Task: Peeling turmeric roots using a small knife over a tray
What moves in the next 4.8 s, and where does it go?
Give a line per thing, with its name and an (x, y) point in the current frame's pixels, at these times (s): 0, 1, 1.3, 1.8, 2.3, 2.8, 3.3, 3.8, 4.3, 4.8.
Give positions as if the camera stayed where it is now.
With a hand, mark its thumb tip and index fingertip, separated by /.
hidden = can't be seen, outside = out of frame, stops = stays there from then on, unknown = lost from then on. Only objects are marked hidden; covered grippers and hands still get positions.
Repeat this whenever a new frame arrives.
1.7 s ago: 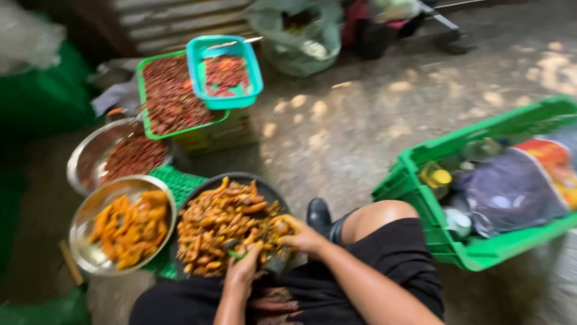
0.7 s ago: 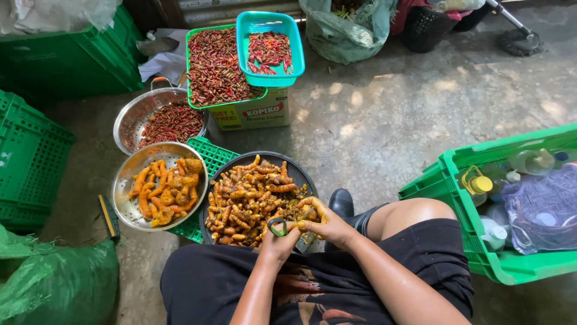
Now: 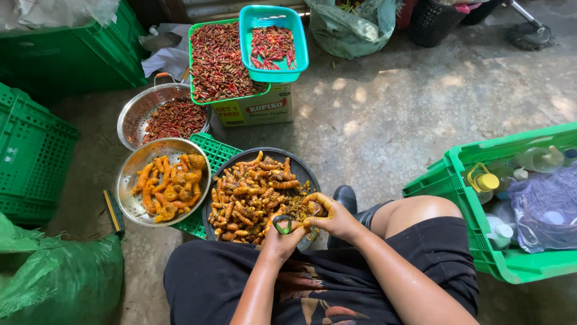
knobby turmeric root: (314, 209) (317, 209) (316, 208) (319, 208) (311, 210) (312, 224) (314, 213) (311, 214) (309, 216) (316, 213)
left hand: (311, 225)/(310, 221) (307, 227)/(305, 224) (306, 223)/(307, 222) (312, 222)/(311, 224) (297, 222)/(298, 224) (298, 220)/(296, 221) (304, 231)/(304, 233) (305, 228)/(304, 225) (302, 233)/(304, 235) (308, 227)/(307, 222)
right hand: (303, 220)/(305, 199) (302, 214)/(309, 201) (302, 213)/(309, 199) (304, 214)/(311, 202) (317, 204)/(311, 196) (314, 219)/(308, 213) (312, 232)/(304, 197) (305, 220)/(302, 200) (302, 223)/(298, 204) (303, 216)/(305, 209)

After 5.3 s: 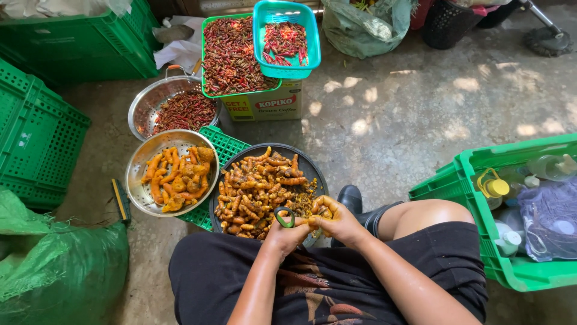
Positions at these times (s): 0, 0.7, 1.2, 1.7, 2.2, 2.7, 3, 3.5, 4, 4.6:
small knife with green and black loop handle: (287, 218) (289, 219) (287, 219) (288, 220) (287, 219) (293, 222) (298, 221) (288, 219) (292, 224) (299, 225)
right hand: (307, 220)/(310, 209) (307, 222)/(309, 207) (306, 218)/(313, 212) (310, 218)/(312, 188) (309, 219)/(310, 198) (311, 218)/(316, 203) (311, 217)/(316, 205) (309, 219)/(309, 200) (310, 215)/(314, 203) (309, 216)/(314, 205)

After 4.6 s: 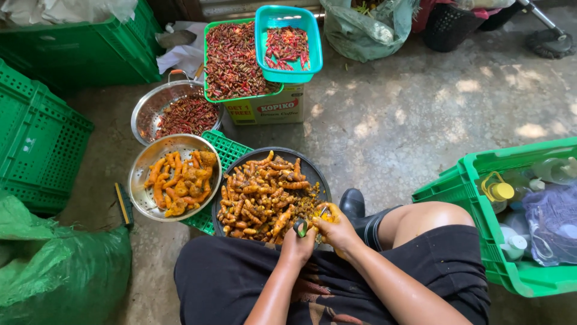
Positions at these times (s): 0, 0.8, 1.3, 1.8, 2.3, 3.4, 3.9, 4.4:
small knife with green and black loop handle: (302, 228) (288, 222) (294, 226) (294, 226) (306, 229) (283, 220) (292, 221) (299, 224)
right hand: (313, 219)/(317, 209) (329, 217)/(321, 193) (314, 219)/(316, 209) (318, 215)/(318, 202) (313, 213)/(320, 208) (327, 205)/(315, 199) (317, 223)/(316, 206) (316, 220)/(318, 210)

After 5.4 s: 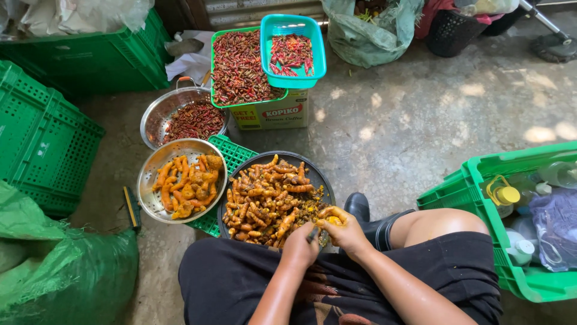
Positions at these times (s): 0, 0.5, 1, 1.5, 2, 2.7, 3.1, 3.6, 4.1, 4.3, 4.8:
small knife with green and black loop handle: (312, 235) (293, 228) (300, 228) (301, 228) (298, 227) (291, 226) (301, 232) (288, 226) stops
left hand: (314, 237)/(312, 243) (309, 229)/(304, 239) (318, 229)/(315, 240) (321, 227)/(321, 238) (327, 227)/(327, 239) (315, 230)/(311, 236) (321, 238)/(321, 242) (311, 231)/(310, 234) (308, 233)/(306, 242) (309, 232)/(308, 239) (313, 234)/(313, 235)
right hand: (318, 222)/(320, 217) (343, 199)/(324, 206) (336, 211)/(320, 212) (322, 219)/(328, 211) (321, 222)/(324, 216) (326, 225)/(320, 204) (318, 233)/(317, 219) (324, 225)/(318, 206) (324, 224)/(322, 203) (322, 224)/(320, 204) (317, 231)/(311, 208)

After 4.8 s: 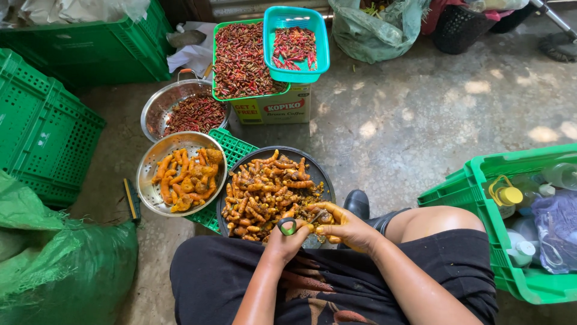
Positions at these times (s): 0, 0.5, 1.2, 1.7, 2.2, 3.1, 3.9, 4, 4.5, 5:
small knife with green and black loop handle: (289, 227) (291, 227) (293, 227) (316, 235) (291, 225) (307, 231) (295, 229) (296, 229) (301, 231) (306, 233)
left hand: (311, 232)/(311, 233) (314, 232)/(314, 233) (317, 228)/(318, 229) (317, 232)/(314, 233) (308, 220)/(308, 223) (315, 226)/(318, 227) (313, 228)/(314, 232) (316, 230)/(317, 235) (323, 235)/(323, 234) (318, 230)/(321, 235)
right hand: (316, 229)/(310, 205) (315, 224)/(313, 207) (314, 219)/(316, 207) (319, 213)/(324, 207) (330, 207)/(327, 208) (318, 221)/(321, 216) (323, 228)/(318, 205) (325, 228)/(319, 204) (320, 228)/(314, 210) (318, 221)/(318, 209)

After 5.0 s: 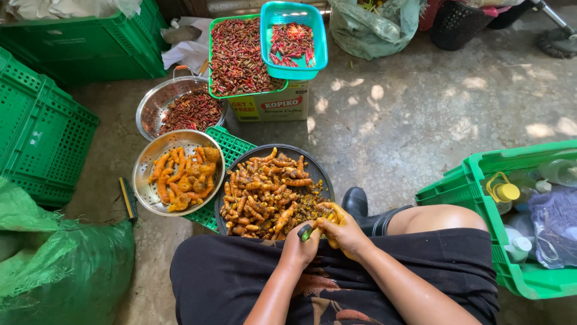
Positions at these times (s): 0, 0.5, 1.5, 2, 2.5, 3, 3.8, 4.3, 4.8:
small knife with green and black loop handle: (306, 232) (311, 231) (311, 234) (301, 229) (308, 233) (300, 231) (301, 230) (291, 225) (290, 225)
right hand: (317, 220)/(318, 208) (320, 218)/(322, 207) (318, 220)/(318, 211) (314, 222)/(317, 195) (317, 218)/(320, 209) (320, 225)/(317, 198) (319, 221)/(318, 207) stops

